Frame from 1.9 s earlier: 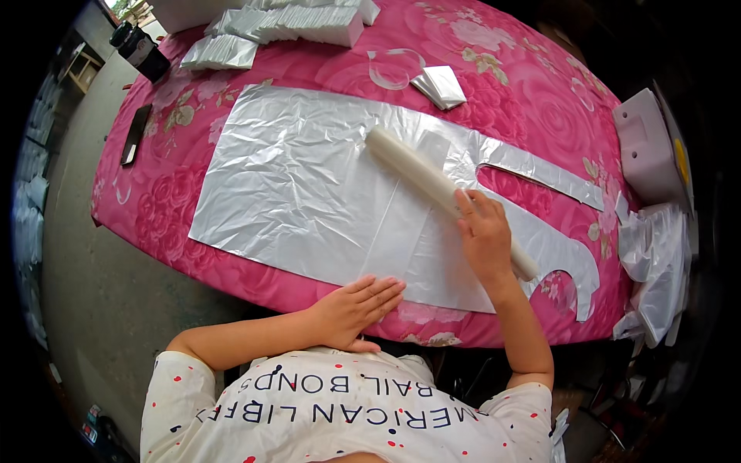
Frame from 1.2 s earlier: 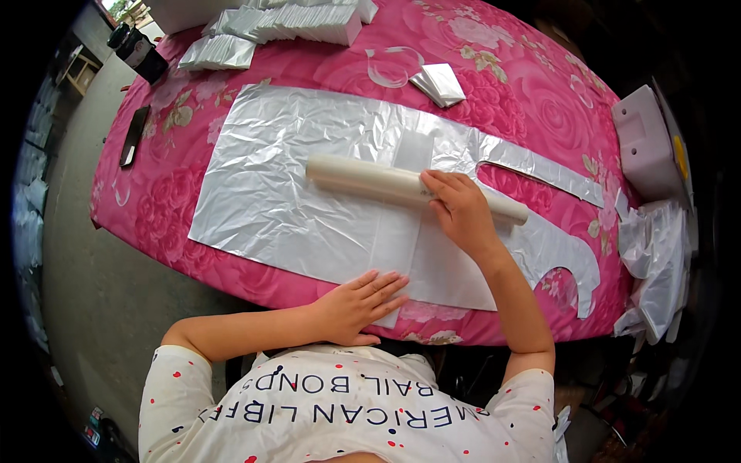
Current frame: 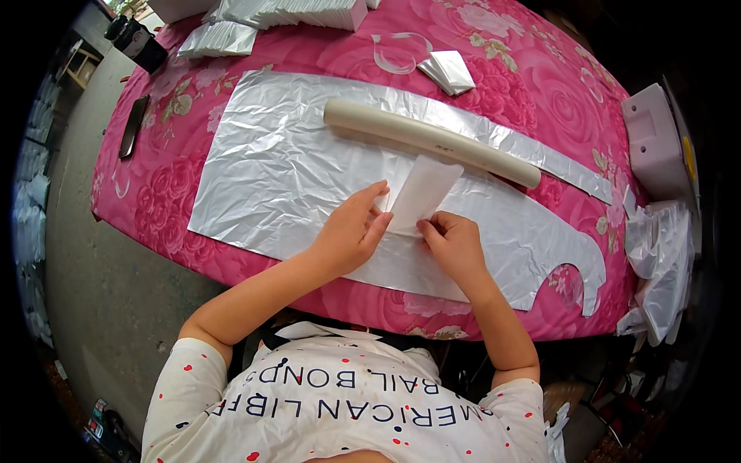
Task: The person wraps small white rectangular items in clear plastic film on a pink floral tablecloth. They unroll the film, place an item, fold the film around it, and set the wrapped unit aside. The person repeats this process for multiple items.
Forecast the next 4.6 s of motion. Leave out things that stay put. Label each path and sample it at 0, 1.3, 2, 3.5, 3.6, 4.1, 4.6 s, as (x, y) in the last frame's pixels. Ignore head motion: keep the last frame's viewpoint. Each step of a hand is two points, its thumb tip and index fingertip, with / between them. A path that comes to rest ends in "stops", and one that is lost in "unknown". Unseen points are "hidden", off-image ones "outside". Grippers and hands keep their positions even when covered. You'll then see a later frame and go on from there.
cream plastic rolling tube: (435, 140) (435, 140) (435, 140) (435, 140) (435, 140) (435, 140) (436, 190)
thin white plastic apron: (417, 203) (400, 249) (396, 202) (319, 276) (361, 183) (461, 74) (478, 77)
left hand: (386, 228)/(384, 188) (370, 265)/(399, 241) (378, 212)/(361, 157) (291, 292)/(292, 277) (295, 286)/(293, 259) (312, 281)/(312, 256) (412, 277)/(424, 225)
right hand: (422, 224)/(423, 232) (418, 256)/(408, 243) (413, 206)/(420, 223) (329, 266)/(331, 258) (380, 179)/(383, 173) (466, 78)/(483, 75) (453, 254)/(473, 220)

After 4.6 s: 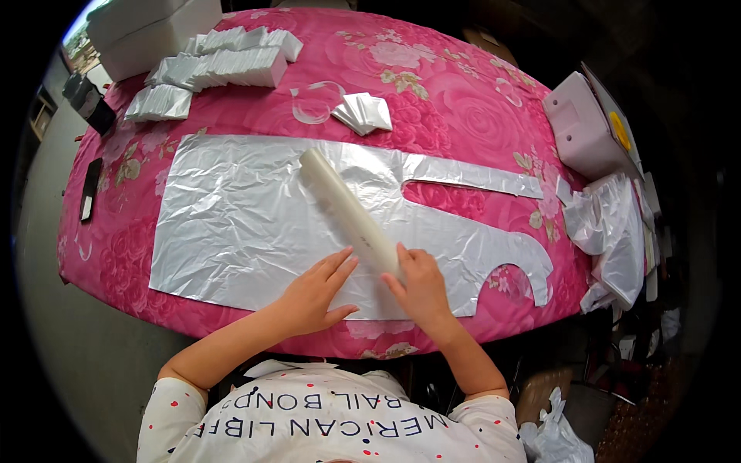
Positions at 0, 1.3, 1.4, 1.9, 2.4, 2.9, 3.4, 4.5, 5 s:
cream plastic rolling tube: (358, 225) (389, 252) (387, 251) (382, 251) (384, 254) (384, 253) (384, 253) (361, 251) (226, 238)
thin white plastic apron: (324, 226) (356, 229) (341, 232) (314, 232) (321, 227) (324, 225) (323, 220) (302, 229) (230, 231)
left hand: (351, 306)/(352, 258) (370, 276)/(373, 271) (315, 264)/(318, 268) (211, 219)/(224, 203) (367, 283)/(370, 245) (368, 280)/(369, 244) (369, 283)/(371, 246) (324, 144)/(331, 151) (152, 285)/(167, 274)
right hand: (387, 279)/(400, 245) (358, 319)/(363, 307) (353, 335)/(366, 320) (369, 347)/(392, 346) (372, 340)/(393, 344) (422, 162)/(405, 167) (368, 130)/(352, 131) (348, 274)/(343, 234) (234, 271)/(220, 242)

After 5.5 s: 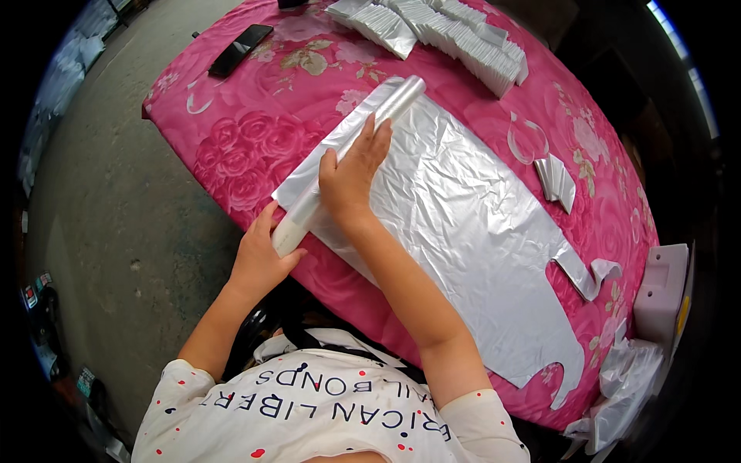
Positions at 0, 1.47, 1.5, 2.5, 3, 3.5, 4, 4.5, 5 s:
cream plastic rolling tube: (344, 161) (396, 294) (396, 295) (460, 286) (466, 274) (518, 275) (481, 294) (526, 236) (526, 236)
thin white plastic apron: (350, 153) (421, 285) (421, 285) (471, 269) (490, 266) (474, 274) (471, 264) (464, 288) (442, 324)
left hand: (302, 251)/(277, 206) (340, 336)/(338, 335) (339, 337)/(338, 335) (433, 286)/(454, 264) (408, 354)/(448, 319) (406, 358)/(446, 324) (399, 360)/(445, 336) (398, 344)/(423, 339) (419, 325)/(459, 302)
right hand: (333, 149)/(376, 116) (495, 248)/(492, 253) (494, 250)/(491, 255) (530, 231)/(527, 237) (537, 227)/(537, 221) (516, 303)/(530, 277) (493, 317)/(495, 293) (491, 304)/(487, 278) (462, 319)/(464, 301)

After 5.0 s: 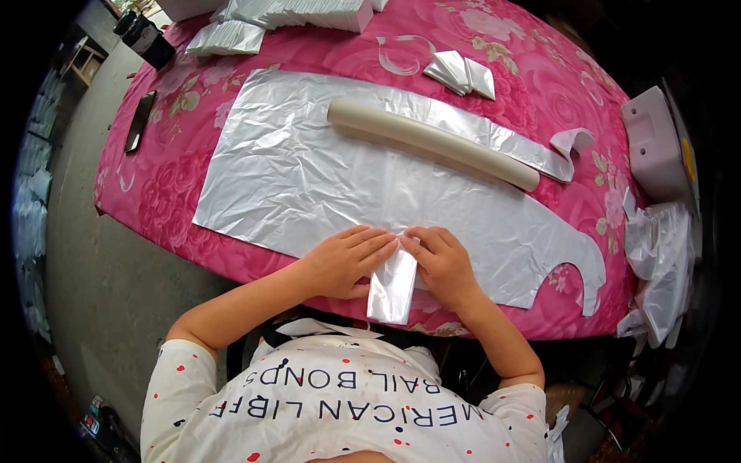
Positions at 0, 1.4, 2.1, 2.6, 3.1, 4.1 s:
thin white plastic apron: (394, 272) (407, 237) (402, 198) (409, 198) (397, 196) (450, 102)
left hand: (371, 282)/(398, 242) (378, 255)/(402, 236) (388, 204)/(368, 166) (420, 239)/(402, 174) (349, 250)/(350, 222) (305, 295)/(310, 280)
right hand: (417, 259)/(406, 239) (423, 237)/(412, 223) (415, 201)/(421, 219) (415, 204)/(421, 218) (391, 205)/(396, 171) (471, 101)/(467, 105)

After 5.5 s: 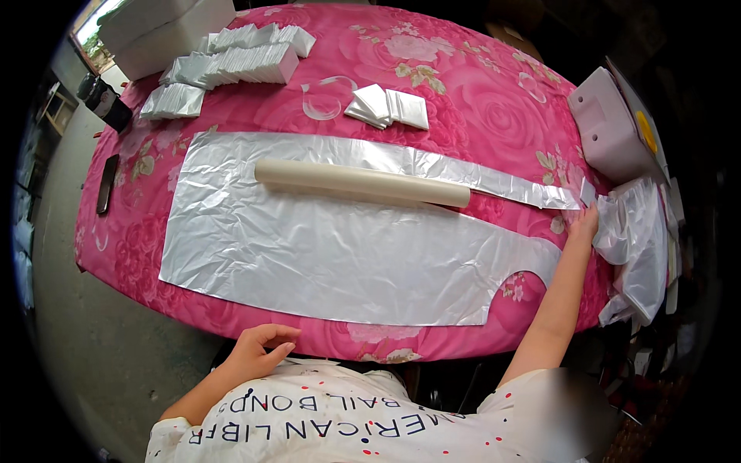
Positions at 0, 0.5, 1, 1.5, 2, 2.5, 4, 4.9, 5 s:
cream plastic rolling tube: (364, 183) (366, 185) (396, 256) (399, 258) (397, 256) stops
thin white plastic apron: (353, 231) (353, 231) (353, 231) (357, 226) (365, 228) (363, 224) (334, 222) stops
left hand: (291, 346)/(297, 333) (321, 318)/(332, 296) (405, 310)/(412, 268) (408, 314)/(416, 277) (409, 273)/(410, 271) (399, 289)/(394, 281) (377, 265)/(384, 230) unknown
right hand: (592, 204)/(587, 202) (411, 216)/(416, 181) (441, 284)/(456, 255) (544, 272)/(548, 269) (398, 296)/(407, 293) (390, 304)/(404, 289) (377, 349)/(399, 343) (560, 170)/(556, 153) (576, 154)/(570, 137)

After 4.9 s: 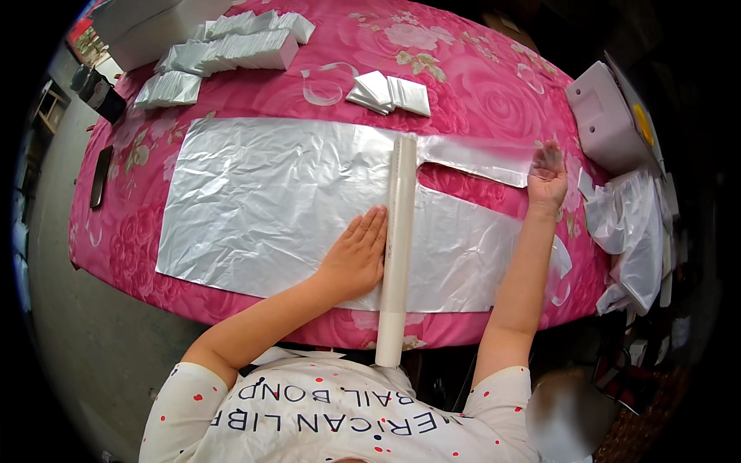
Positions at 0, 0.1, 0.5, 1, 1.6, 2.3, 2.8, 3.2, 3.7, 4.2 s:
cream plastic rolling tube: (398, 245) (398, 245) (398, 245) (398, 245) (386, 244) (221, 228) (186, 210) (246, 191) (325, 204) (304, 284)
thin white plastic apron: (336, 208) (333, 207) (318, 199) (312, 209) (319, 217) (225, 219) (200, 199) (263, 162) (338, 178) (319, 263)
right hand: (560, 160)/(557, 144) (577, 145)/(572, 128) (248, 156)/(251, 147) (329, 246)/(329, 202) (389, 268)/(387, 228) (228, 249)/(211, 218) (179, 204)/(186, 159) (225, 173)/(241, 145) (296, 210)/(313, 187) (397, 161)/(405, 154)

